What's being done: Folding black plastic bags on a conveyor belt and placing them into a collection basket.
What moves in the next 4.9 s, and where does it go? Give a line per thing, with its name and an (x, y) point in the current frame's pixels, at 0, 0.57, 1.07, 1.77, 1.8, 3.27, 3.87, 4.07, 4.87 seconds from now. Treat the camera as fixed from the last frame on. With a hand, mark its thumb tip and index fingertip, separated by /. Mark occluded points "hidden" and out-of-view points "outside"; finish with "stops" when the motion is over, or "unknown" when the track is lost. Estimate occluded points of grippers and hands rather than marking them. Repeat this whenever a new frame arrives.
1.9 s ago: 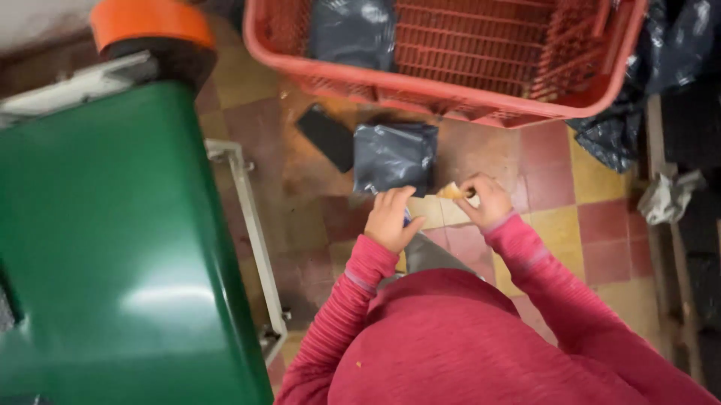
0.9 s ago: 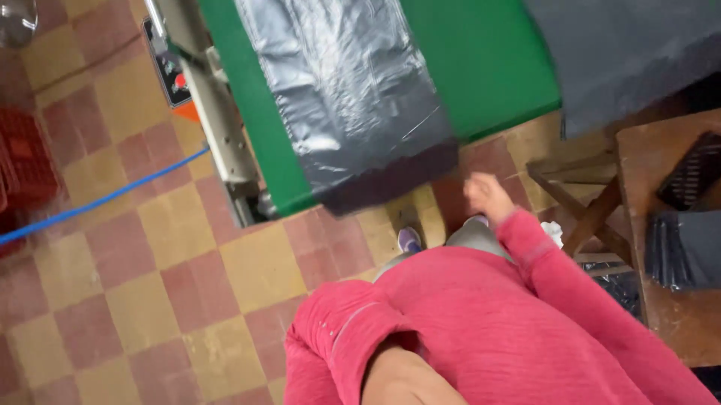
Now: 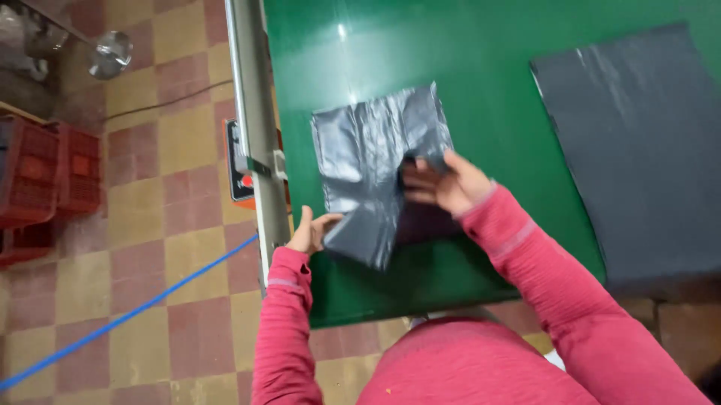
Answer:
black plastic bag: (381, 171) (364, 140) (368, 147) (394, 164) (398, 168) (467, 122) stops
black plastic bag: (636, 158) (636, 158) (636, 158) (636, 158) (636, 158) outside (698, 39) (704, 27) outside
left hand: (306, 205)/(342, 216) (314, 214)/(310, 216) (318, 149)/(345, 145) (361, 220)/(355, 219) (368, 229)/(361, 227) outside (601, 5)/(584, 11) outside (641, 98)/(640, 78)
right hand: (446, 150)/(417, 159) (416, 120)/(416, 90) (408, 131)/(404, 121) (404, 215)/(388, 192) (397, 223)/(382, 202) outside outside outside outside

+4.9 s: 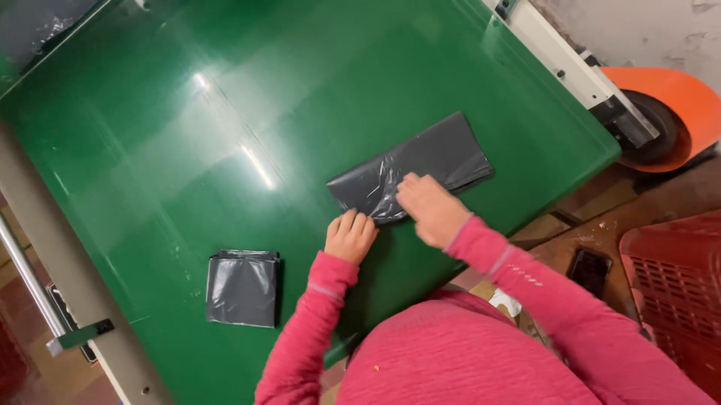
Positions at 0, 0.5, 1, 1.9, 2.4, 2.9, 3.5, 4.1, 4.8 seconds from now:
stack of folded black bags: (635, 381) (635, 381) (635, 381) (635, 381) (635, 381) (635, 381) (603, 397) outside outside
black plastic bag: (243, 288) (243, 288) (243, 288) (280, 304) (510, 385) (604, 391) hidden hidden hidden
black plastic bag: (411, 169) (412, 207) (346, 265) (284, 293) (510, 379) (608, 390) hidden hidden hidden
left hand: (377, 232)/(368, 218) (372, 185)/(369, 203) (328, 275)/(316, 272) (270, 283)/(259, 276) (509, 392)/(520, 382) (603, 368)/(587, 335) (596, 383)/(580, 344) outside (564, 355)/(560, 312)
right hand: (420, 219)/(405, 194) (437, 217)/(429, 215) (366, 261)/(365, 243) (292, 286)/(297, 243) (523, 385)/(531, 372) outside (599, 401)/(578, 389) outside outside

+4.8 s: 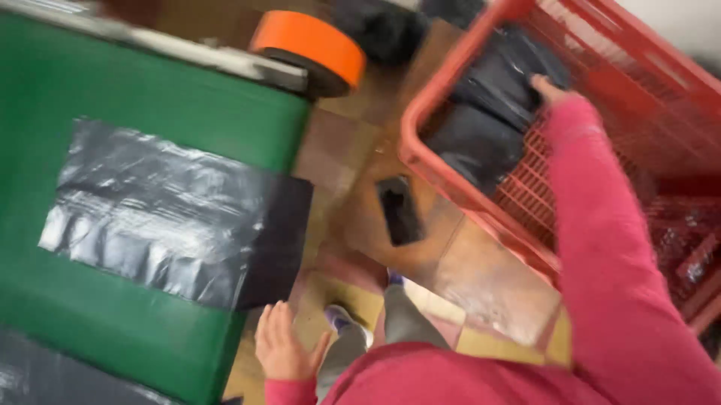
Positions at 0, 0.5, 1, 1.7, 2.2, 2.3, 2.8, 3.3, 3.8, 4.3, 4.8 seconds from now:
black plastic bag: (175, 214) (175, 214) (159, 264) (109, 251) (98, 257) (99, 260) (131, 283) (168, 297) (125, 315) stops
black plastic bag: (68, 373) (68, 373) (68, 373) (68, 373) (68, 373) (68, 373) (68, 373) (68, 373) (68, 373) outside outside
left hand: (323, 321)/(285, 294) (301, 286)/(294, 264) (227, 315)/(218, 297) (113, 261)/(106, 266) (135, 289)/(157, 254) (128, 295)/(152, 263) (202, 303)/(202, 304) (152, 291)/(158, 298) outside outside outside
right hand: (533, 76)/(552, 86) (356, 207)/(349, 206) (343, 206)/(339, 185) (147, 172)/(120, 146) (167, 214)/(153, 218) (186, 212)/(173, 217) (207, 309)/(182, 303) (240, 257)/(237, 258) (251, 364)/(258, 362) (213, 365)/(220, 356) (210, 390)/(209, 372)

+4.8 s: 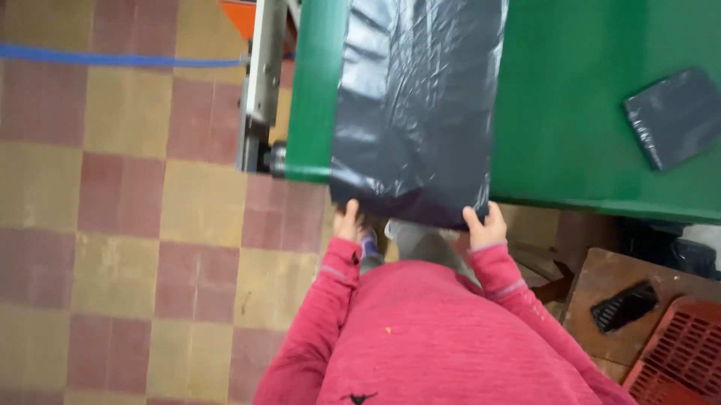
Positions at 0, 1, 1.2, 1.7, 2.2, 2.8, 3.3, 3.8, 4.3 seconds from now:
black plastic bag: (676, 117) (676, 117) (676, 117) (676, 117) (676, 117) (676, 117) (717, 132) outside outside
black plastic bag: (417, 113) (406, 122) (407, 111) (417, 110) (426, 173) (515, 197) outside outside outside
left hand: (354, 200)/(352, 196) (360, 75)/(352, 57) (382, 79)/(379, 69) (352, 120)/(338, 84) (397, 170)/(396, 177) (500, 171)/(497, 162) (661, 114)/(644, 106) (663, 168)/(674, 151) (525, 371)/(542, 358)
right hand: (467, 207)/(475, 195) (456, 62)/(470, 34) (453, 50)/(456, 37) (460, 147)/(458, 135) (406, 220)/(398, 205) (514, 206)/(520, 204) (703, 144)/outside outside outside

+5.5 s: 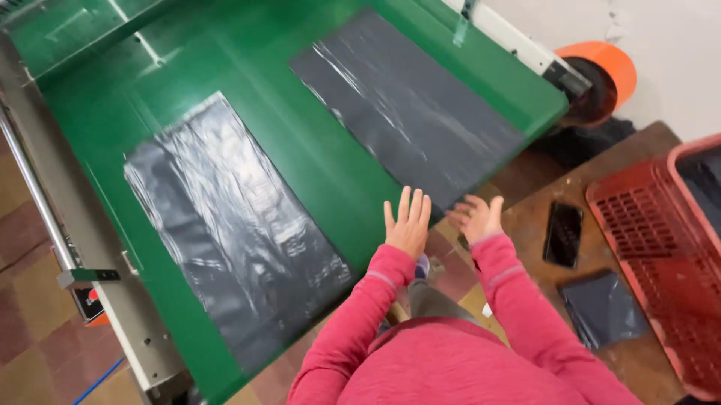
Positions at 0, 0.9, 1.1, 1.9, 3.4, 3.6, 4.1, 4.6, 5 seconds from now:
black plastic bag: (406, 110) (388, 103) (400, 93) (395, 104) (319, 193) stops
black plastic bag: (234, 231) (234, 231) (234, 231) (234, 231) (234, 231) (220, 226) (240, 204) (259, 221) (260, 212)
left hand: (422, 225)/(425, 198) (326, 109)/(316, 112) (351, 97)/(326, 88) (341, 144)/(328, 134) (360, 214)/(345, 196) (252, 323)/(239, 313) (202, 333)/(201, 332) (167, 381)/(162, 370) (126, 217)/(117, 216)
right hand: (499, 195)/(464, 195) (422, 63)/(429, 36) (411, 54)/(402, 18) (450, 133)/(443, 117) (452, 213)/(454, 208) (381, 272)/(373, 265) (292, 255)/(292, 249) (318, 277)/(314, 269) (243, 146)/(247, 160)

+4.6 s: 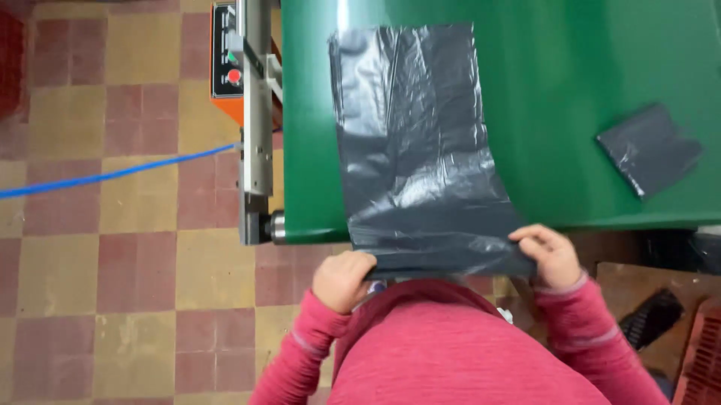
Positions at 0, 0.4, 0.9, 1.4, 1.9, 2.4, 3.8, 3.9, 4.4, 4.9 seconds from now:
black plastic bag: (649, 149) (649, 149) (649, 149) (649, 149) (649, 149) (649, 149) outside outside outside outside
black plastic bag: (419, 158) (405, 148) (408, 165) (406, 165) (418, 168) (434, 176) (687, 207) outside (638, 404) outside
left hand: (366, 259)/(371, 248) (359, 94)/(351, 89) (397, 115)/(384, 93) (331, 141)/(360, 136) (398, 208)/(391, 206) (438, 160)/(417, 158) (714, 209)/outside outside (661, 342)/(670, 332) (629, 321)/(614, 324)
right hand: (523, 235)/(516, 225) (487, 75)/(469, 92) (438, 96)/(437, 77) (476, 166)/(473, 156) (410, 220)/(404, 200) (454, 191)/(452, 191) outside outside outside outside

